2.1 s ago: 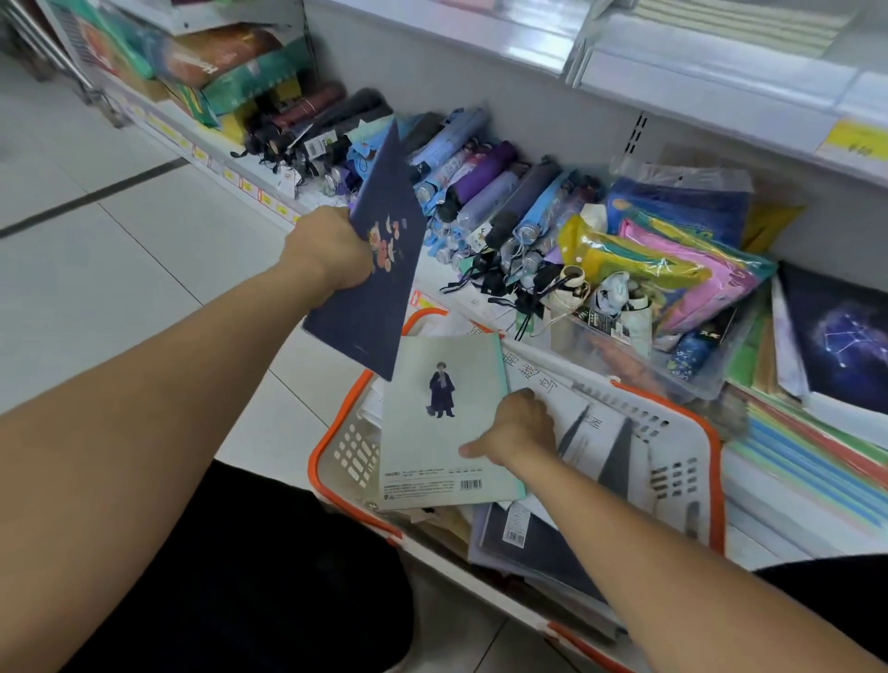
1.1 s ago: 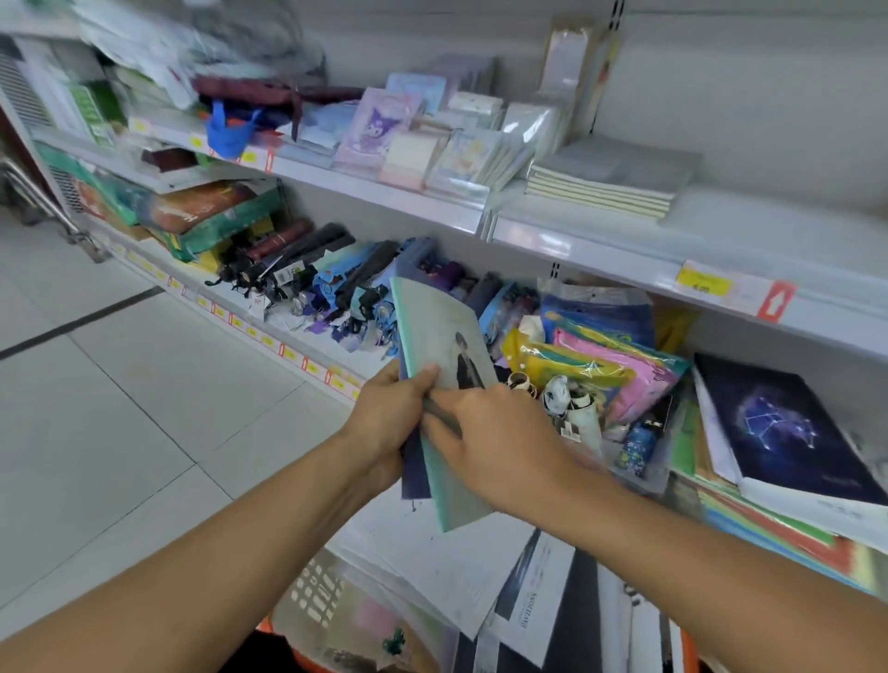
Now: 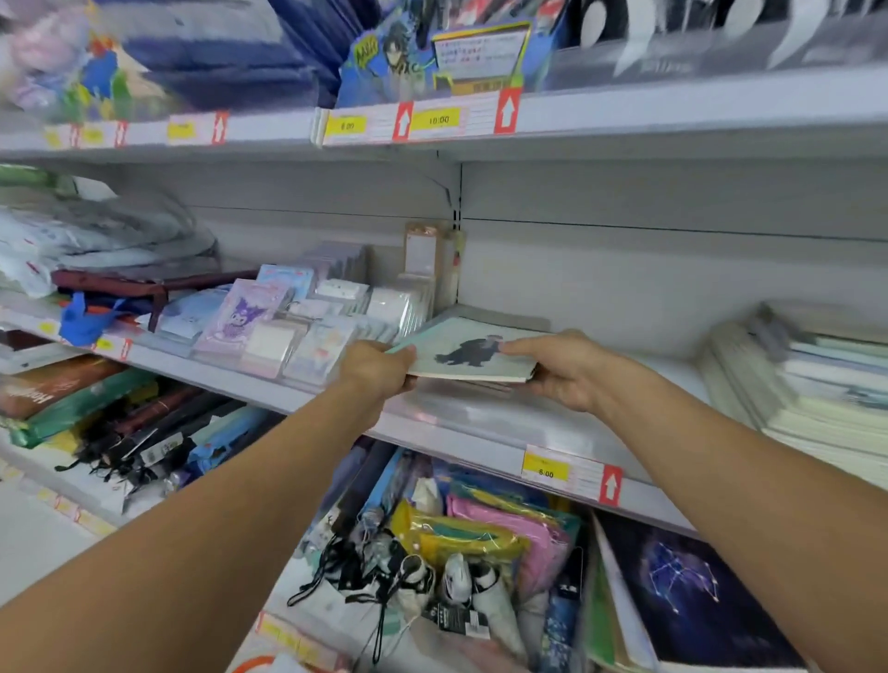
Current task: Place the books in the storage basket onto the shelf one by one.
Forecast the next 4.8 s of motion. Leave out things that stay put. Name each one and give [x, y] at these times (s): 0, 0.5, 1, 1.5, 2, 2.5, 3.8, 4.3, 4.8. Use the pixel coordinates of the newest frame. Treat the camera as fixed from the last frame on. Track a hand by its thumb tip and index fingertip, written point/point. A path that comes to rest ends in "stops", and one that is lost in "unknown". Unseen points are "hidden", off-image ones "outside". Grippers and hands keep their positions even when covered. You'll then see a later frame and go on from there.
white notebook with black tick marks: outside outside outside outside outside [311, 636] [136, 620] [164, 631] hidden
white notebook with 'special' lettering: hidden hidden hidden hidden hidden outside [367, 620] [300, 637] [195, 556]
left hand: [418, 348]/[409, 361] [442, 357]/[408, 356] [428, 348]/[398, 354] [390, 417]/[388, 407] outside outside outside/[106, 653] [162, 630]/[194, 636] [152, 623]/[205, 570]
right hand: [496, 356]/[498, 352] [488, 386]/[500, 359] [484, 372]/[494, 358] [454, 392]/[465, 370] outside [379, 651]/[379, 622] [446, 579]/[443, 564] outside/[364, 638] [308, 631]/[302, 599]

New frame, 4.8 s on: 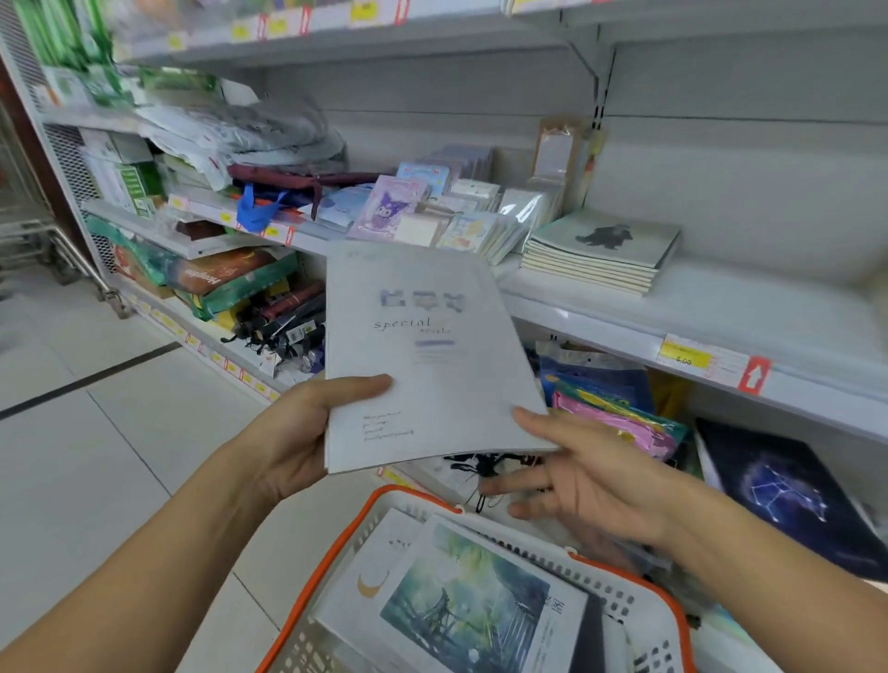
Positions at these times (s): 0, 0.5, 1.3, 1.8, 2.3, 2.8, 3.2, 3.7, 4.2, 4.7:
white notebook with 'special' lettering: [423, 354] [642, 218] [607, 224] [601, 233] stops
notebook with green forest painting: [472, 608] [472, 608] [472, 608] [472, 608] [457, 618] [476, 611] [460, 437] [410, 431] [490, 431] [514, 402]
dark gray notebook: [591, 641] [591, 641] [591, 641] [591, 641] [591, 641] [591, 641] [591, 641] outside [509, 500] [533, 474]
left hand: [395, 394]/[415, 375] [538, 254]/[523, 240] [483, 299]/[487, 295] [471, 342]/[466, 353] [397, 481]/[376, 483] [409, 484]/[381, 497] [439, 456]/[436, 467] [401, 437]/[389, 435] [499, 455]/[500, 447] [570, 501]/[550, 454]
right hand: [503, 419]/[483, 409] [675, 272]/[677, 254] [610, 251]/[658, 262] [592, 246]/[636, 232] [446, 639]/[513, 552] [493, 574]/[504, 562] [515, 439]/[494, 450] outside/[578, 671] [524, 452]/[522, 454] [524, 394]/[516, 418]

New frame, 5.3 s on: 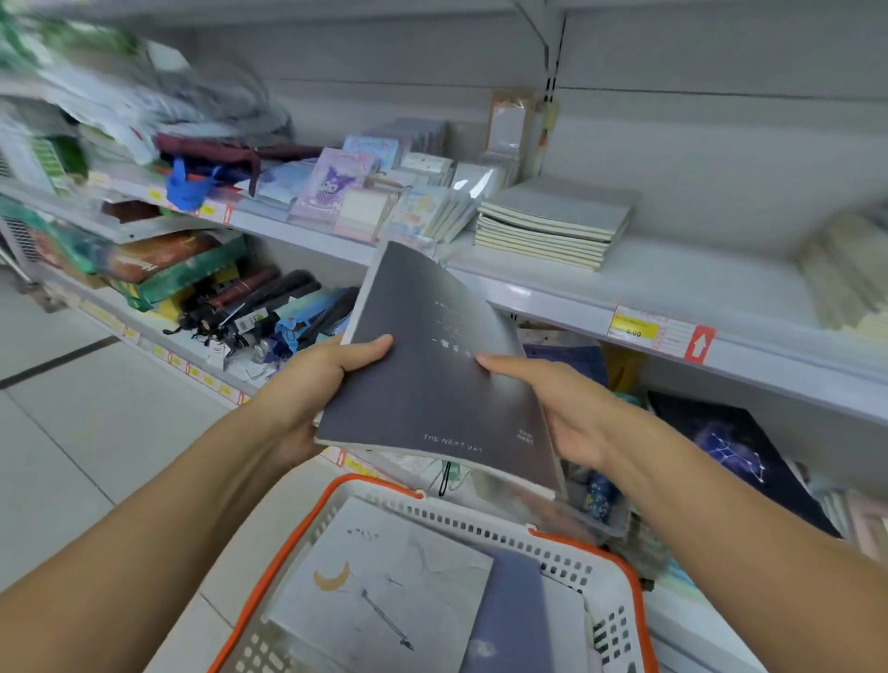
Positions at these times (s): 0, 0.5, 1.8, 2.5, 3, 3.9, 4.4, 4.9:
notebook with green forest painting: [364, 298] [417, 234] hidden hidden hidden hidden hidden hidden
dark gray notebook: [444, 368] [505, 278] [558, 189] [559, 196] stops
white notebook with crescent moon: [382, 597] [382, 597] [382, 597] [382, 597] [376, 604] [336, 443] [296, 430] [365, 382]
lavender blue cloud notebook: [506, 617] [506, 617] [506, 617] [506, 617] [506, 617] outside [469, 567] [380, 466]
left hand: [396, 347]/[415, 350] [422, 309]/[418, 296] [418, 261]/[434, 276] [392, 418]/[369, 434] [324, 462]/[304, 464] [337, 434]/[324, 425] [293, 420]/[285, 406] [395, 336]/[421, 398]
right hand: [471, 362]/[466, 379] [551, 282]/[570, 256] [558, 221]/[599, 230] [396, 512]/[432, 497] [438, 590]/[476, 538] [454, 617]/[503, 603] [479, 501]/[477, 486] [387, 335]/[387, 365]

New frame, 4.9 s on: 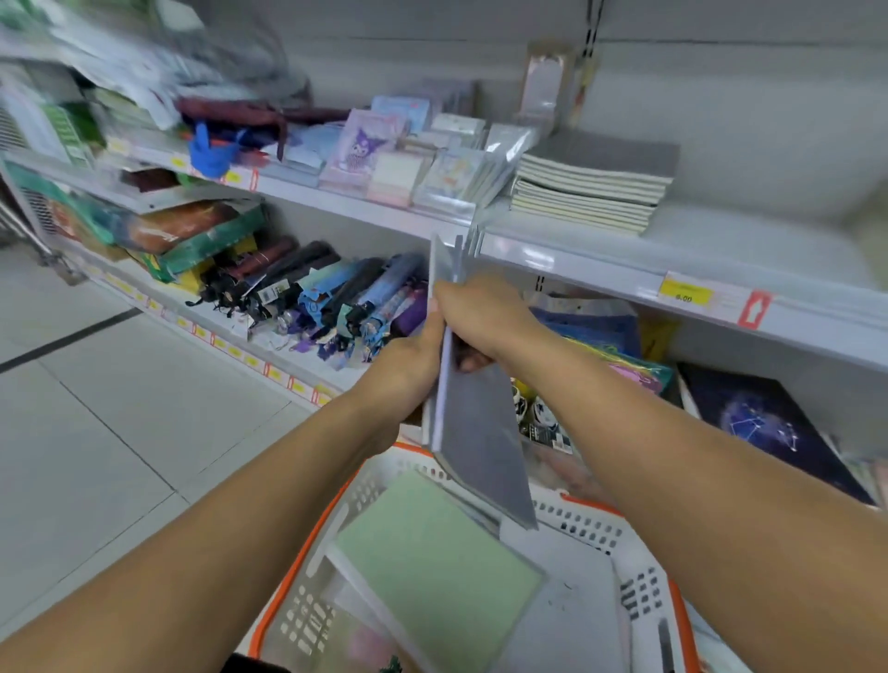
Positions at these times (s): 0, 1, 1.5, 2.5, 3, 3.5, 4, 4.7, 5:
lavender blue cloud notebook: [475, 416] [464, 267] [611, 131] [610, 136] hidden hidden hidden hidden hidden
plain light green notebook: [437, 576] [437, 576] [437, 576] [437, 576] [423, 579] [434, 584] [466, 498] [378, 436] [369, 441]
white notebook with golden mountain: [562, 611] [562, 611] [562, 611] [562, 611] [562, 611] [562, 611] [562, 611] [556, 658] [537, 622]
left hand: [449, 299]/[472, 361] [399, 260]/[407, 275] [441, 200]/[466, 226] [471, 243]/[481, 260] [387, 413]/[353, 428] [402, 409]/[373, 429] [411, 412]/[355, 453] [383, 395]/[364, 383] [375, 401]/[359, 391]
right hand: [438, 298]/[437, 329] [514, 340]/[505, 305] [648, 163]/[635, 159] [625, 167]/[678, 161] [442, 594]/[489, 541] [486, 556]/[497, 548] [519, 451]/[505, 450] [471, 636]/[497, 578] [544, 535]/[525, 511]

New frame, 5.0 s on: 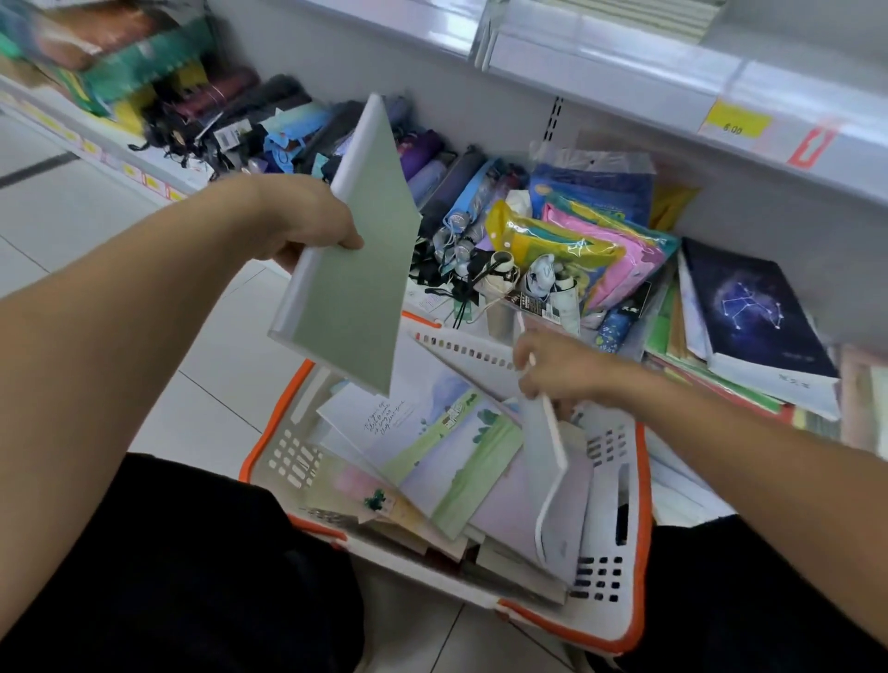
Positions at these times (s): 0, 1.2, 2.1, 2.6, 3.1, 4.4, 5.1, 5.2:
white notebook with golden mountain: [541, 437] [587, 10] outside outside hidden hidden hidden hidden
notebook with green meadow landscape: [423, 433] [423, 433] [423, 433] [423, 433] [425, 434] [456, 262] [367, 195] [363, 197]
pale pink notebook: [534, 513] [534, 513] [534, 513] [534, 513] [534, 513] [534, 513] [502, 477] [503, 482]
left hand: [358, 239]/[339, 230] [463, 118]/[479, 104] outside outside/[503, 3] [402, 244]/[366, 268] [392, 235]/[320, 268] [353, 186]/[351, 189] [349, 190]/[345, 191]
right hand: [531, 388]/[514, 367] [586, 182]/[552, 149] outside outside [421, 430]/[463, 385] [546, 287]/[526, 272] [495, 479]/[526, 431] [501, 479]/[523, 432]

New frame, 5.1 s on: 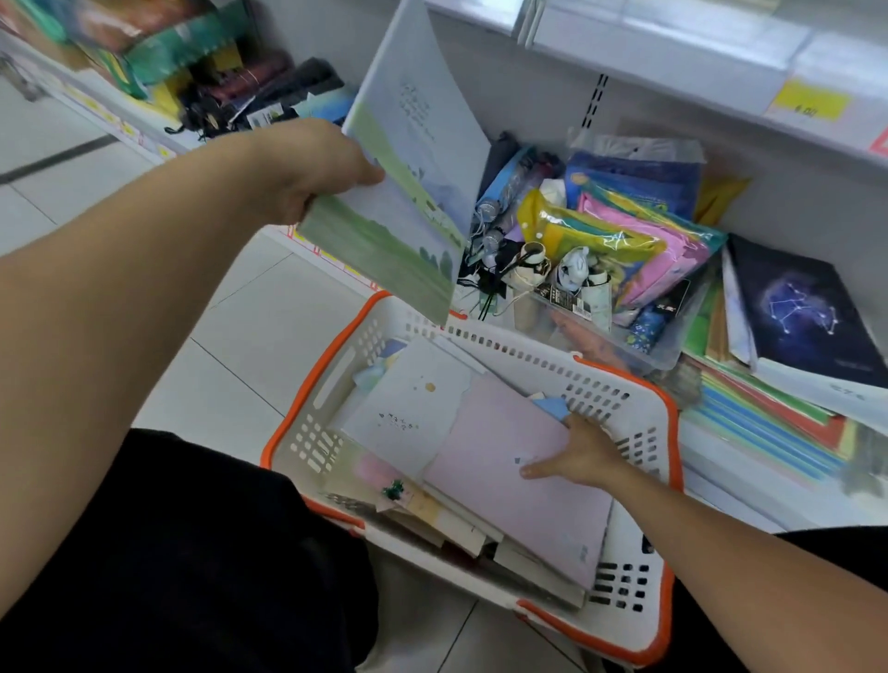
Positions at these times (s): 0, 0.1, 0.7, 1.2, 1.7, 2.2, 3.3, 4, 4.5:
notebook with green meadow landscape: [402, 173] [398, 176] [487, 176] [569, 21] outside outside hidden hidden hidden
pale pink notebook: [524, 475] [526, 480] [575, 106] [654, 144] outside hidden outside hidden hidden
white notebook with small yellow drawings: [407, 405] [407, 405] [407, 405] [407, 405] [407, 405] [407, 405] hidden [445, 436] [482, 251]
left hand: [386, 166]/[384, 169] [382, 169]/[377, 172] [483, 189]/[479, 200] [581, 147]/[572, 205] [412, 40]/[427, 59] outside outside [407, 265]/[386, 275] [425, 255]/[339, 294]
right hand: [517, 476]/[550, 429] [523, 476]/[547, 430] [535, 159]/[529, 173] [560, 180]/[534, 118] [592, 141]/[567, 122] [749, 1]/outside outside [457, 466]/[504, 395] [554, 256]/[540, 237]

